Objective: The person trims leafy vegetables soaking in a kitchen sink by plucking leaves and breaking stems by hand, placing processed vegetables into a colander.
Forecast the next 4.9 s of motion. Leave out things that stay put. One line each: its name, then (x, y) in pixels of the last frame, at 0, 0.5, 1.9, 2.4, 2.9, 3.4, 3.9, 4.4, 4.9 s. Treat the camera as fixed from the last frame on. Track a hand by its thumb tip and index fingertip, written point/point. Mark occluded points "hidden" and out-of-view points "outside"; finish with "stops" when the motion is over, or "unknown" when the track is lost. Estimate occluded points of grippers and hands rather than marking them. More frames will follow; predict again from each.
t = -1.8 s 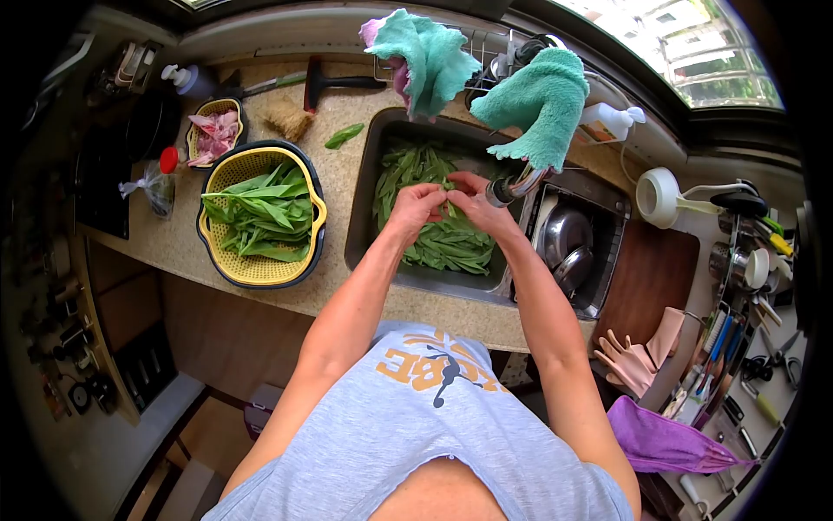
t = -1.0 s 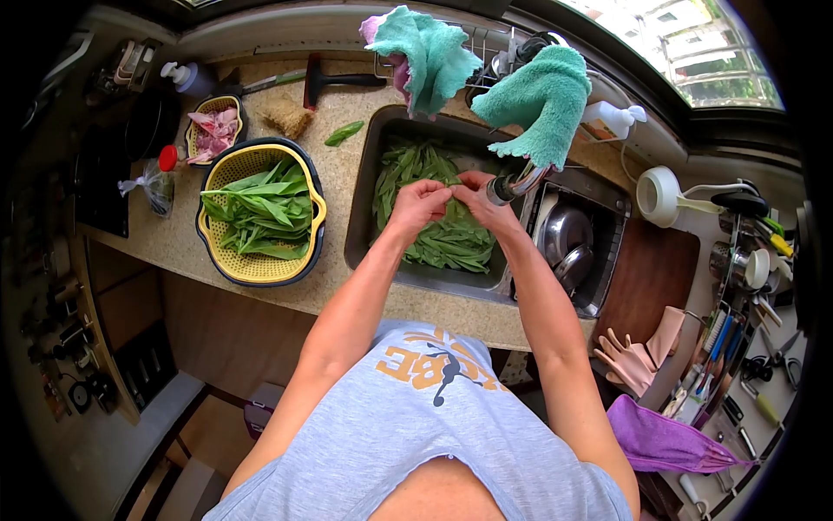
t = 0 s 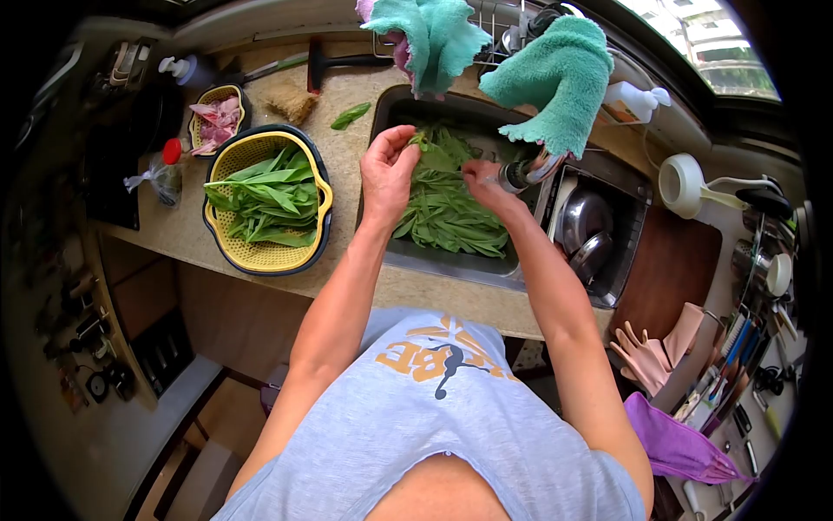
green vegetable leaf: (429, 147) (370, 175) hidden hidden hidden hidden hidden hidden hidden
green vegetable leaf: hidden hidden (486, 183) (480, 183) (474, 183) (477, 184) (468, 181) stops
left hand: (416, 147)/(413, 131) (344, 173)/(335, 161) (482, 172)/(482, 173) (476, 176)/(475, 177) (471, 175)/(472, 175) (459, 191)/(463, 189) (455, 184)/(451, 178) (460, 176)/(464, 177) (460, 181)/(457, 174)
right hand: (472, 178)/(467, 168) (452, 203)/(452, 198) (495, 178)/(495, 173) (482, 175)/(483, 170) (474, 171)/(476, 170) (482, 151)/(482, 155) (478, 156)/(478, 159) (472, 168)/(474, 172) (468, 170)/(470, 174)

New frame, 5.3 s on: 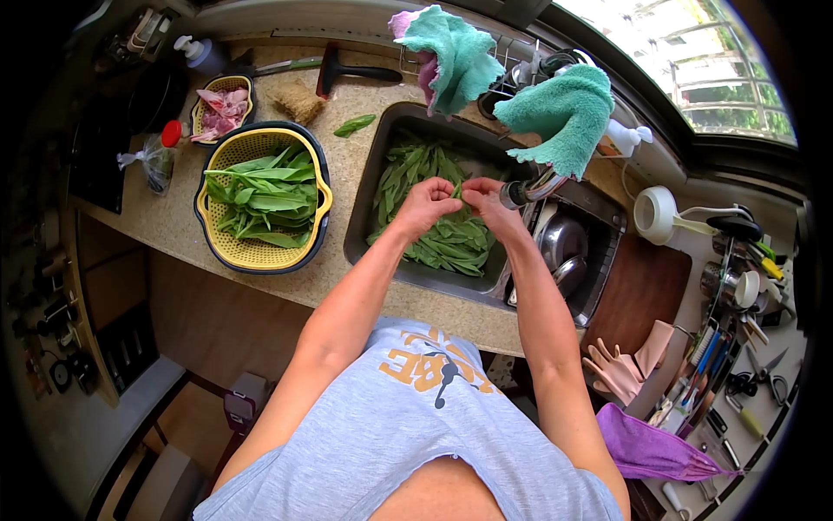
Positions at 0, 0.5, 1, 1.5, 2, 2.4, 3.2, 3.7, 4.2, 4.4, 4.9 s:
green vegetable leaf: (458, 193) (456, 196) (450, 194) (445, 192) (443, 185) stops
left hand: (460, 204)/(456, 191) (455, 198)/(454, 196) (447, 185)/(444, 186) (437, 174)/(438, 178) (448, 185)/(440, 171) (450, 188)/(444, 175) (455, 194)/(445, 172) (446, 188)/(438, 166) (457, 189)/(444, 166) (452, 185)/(442, 166) (445, 181)/(445, 177)

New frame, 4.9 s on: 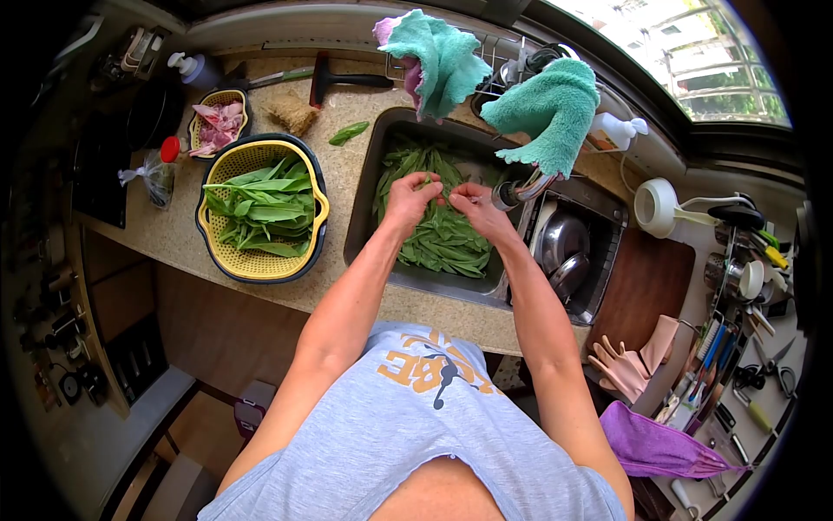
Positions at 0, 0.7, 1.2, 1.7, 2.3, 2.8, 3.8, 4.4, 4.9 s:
green vegetable leaf: (436, 186) (439, 188) (439, 185) (439, 184) (431, 186) (449, 200) (450, 203) (456, 202) (457, 202)
left hand: (439, 185)/(439, 180) (449, 201)/(442, 186) (442, 190)/(440, 178) (444, 192)/(437, 170) (431, 192)/(422, 173) (458, 215)/(448, 186) (450, 194)/(451, 197) (445, 189)/(437, 180) (452, 198)/(453, 199)

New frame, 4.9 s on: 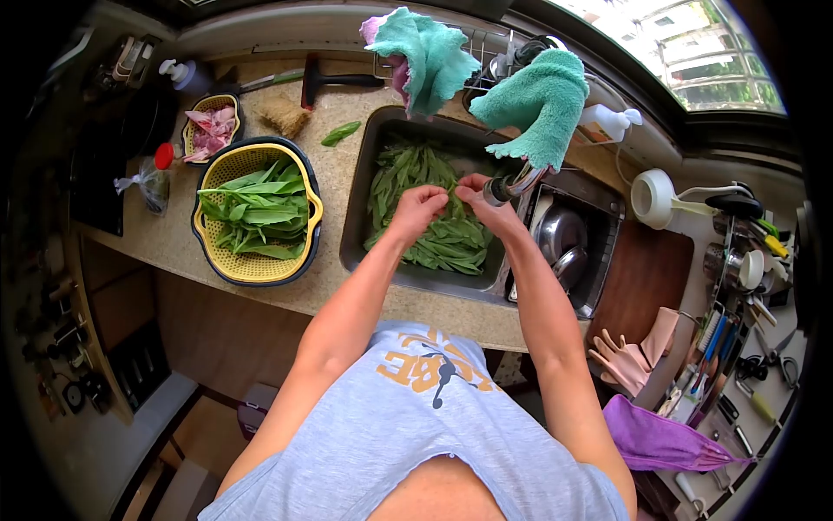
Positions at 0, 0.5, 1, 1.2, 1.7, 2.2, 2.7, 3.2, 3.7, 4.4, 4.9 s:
green vegetable leaf: (452, 199) (449, 191) (451, 190) (454, 190) (447, 189) (449, 191) (444, 186) (445, 190) (446, 200) (437, 200) (431, 189)
left hand: (446, 196)/(448, 196) (441, 201)/(442, 200) (446, 198)/(445, 202) (446, 204)/(444, 205) (437, 201)/(433, 198) (444, 199)/(441, 196) (439, 188)/(435, 175) (442, 190)/(442, 192) (444, 193)/(441, 203) (435, 188)/(434, 194) (416, 178)/(415, 183)
right hand: (457, 189)/(461, 189) (455, 183)/(457, 179) (452, 186)/(458, 180) (459, 181)/(459, 184) (453, 187)/(453, 177) (450, 191)/(452, 183) (452, 197)/(450, 189) (452, 199)/(451, 191) (452, 201)/(451, 194) stops

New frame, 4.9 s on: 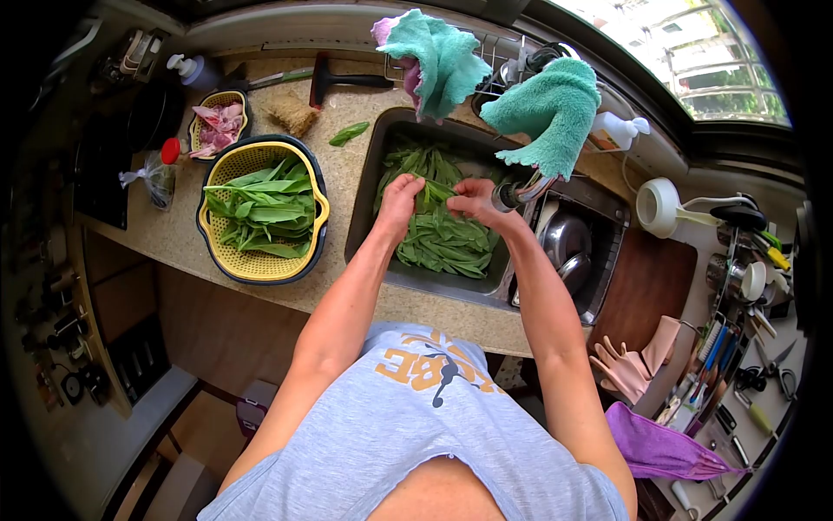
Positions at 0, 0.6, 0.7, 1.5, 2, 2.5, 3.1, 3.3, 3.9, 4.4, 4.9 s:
green vegetable leaf: (437, 191) (428, 185) (423, 187) (255, 189) hidden hidden hidden hidden hidden hidden hidden
green vegetable leaf: hidden hidden hidden hidden (438, 206) (453, 203) (453, 191) (453, 195) (455, 197) (455, 205) (456, 204)
left hand: (422, 181)/(421, 185) (411, 178)/(409, 174) (409, 183)/(406, 177) (241, 196)/(236, 192) (339, 182)/(342, 169) (452, 209)/(451, 203) (451, 202)/(450, 201) (449, 199)/(448, 200) (451, 196)/(447, 196) (450, 187)/(446, 187) (453, 190)/(448, 190)
right hand: (451, 204)/(456, 202) (464, 200)/(465, 190) (461, 193)/(462, 184) (433, 219)/(430, 215) (440, 208)/(438, 201) (458, 188)/(458, 182) (460, 179)/(455, 185) (458, 180)/(453, 188) (457, 179)/(456, 174) (460, 194)/(456, 193) (459, 194)/(457, 195)

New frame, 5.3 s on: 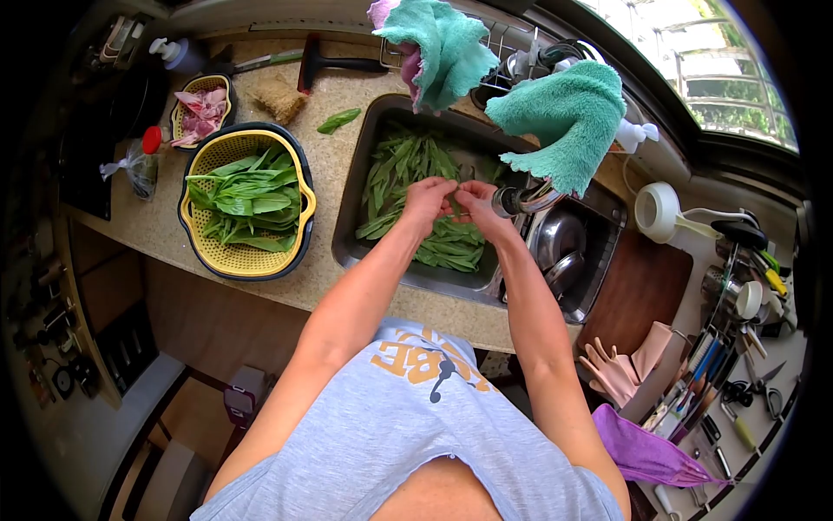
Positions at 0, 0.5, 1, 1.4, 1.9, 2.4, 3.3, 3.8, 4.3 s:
green vegetable leaf: (454, 199) (447, 193) (443, 183) (440, 187) (325, 164) hidden hidden hidden hidden
left hand: (453, 180)/(451, 186) (440, 174)/(440, 177) (433, 165)/(433, 165) (419, 160)/(426, 164) (314, 154)/(310, 143) (219, 180)/(199, 165) (435, 185)/(432, 180) (435, 181)/(434, 172) (415, 169)/(419, 167)
right hand: (455, 192)/(455, 191) (458, 202)/(460, 195) (452, 189)/(451, 192) (453, 204)/(453, 214) (447, 185)/(442, 176) (442, 203)/(440, 198) (441, 175)/(440, 174) (447, 182)/(445, 179) (448, 181)/(444, 178)

